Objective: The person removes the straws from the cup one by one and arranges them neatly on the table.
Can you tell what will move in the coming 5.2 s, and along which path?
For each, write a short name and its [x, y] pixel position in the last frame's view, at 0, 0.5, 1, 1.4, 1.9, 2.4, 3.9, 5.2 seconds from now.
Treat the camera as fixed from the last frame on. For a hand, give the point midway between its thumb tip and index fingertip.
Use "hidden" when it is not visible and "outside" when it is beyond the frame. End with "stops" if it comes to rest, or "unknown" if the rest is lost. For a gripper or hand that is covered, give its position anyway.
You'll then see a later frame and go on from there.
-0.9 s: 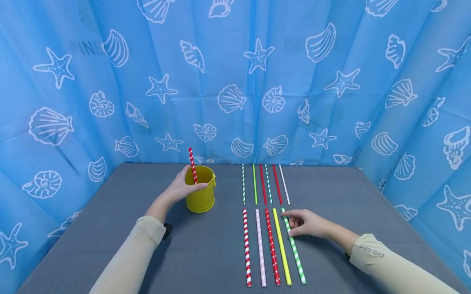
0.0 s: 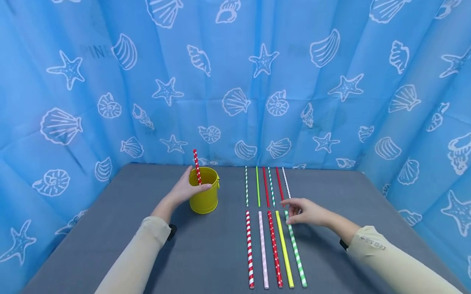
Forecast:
thick red straw with white hearts: [199, 176] [199, 176] [199, 176] [199, 176] [201, 176] [211, 171] [259, 169] [299, 206]
right hand: [287, 213] [252, 182] [217, 162] [206, 165] [204, 164] [212, 161] [264, 147] [298, 182]

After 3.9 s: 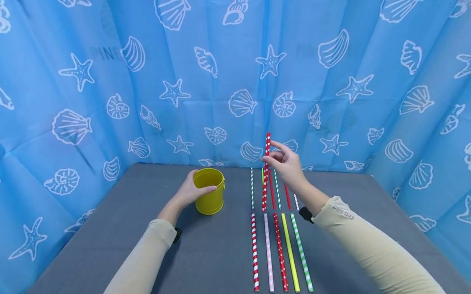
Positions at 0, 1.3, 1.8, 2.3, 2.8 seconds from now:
thick red straw with white hearts: [266, 171] [306, 210] [311, 229] [314, 243] [309, 250]
right hand: [270, 149] [305, 184] [308, 204] [306, 216] [304, 224]

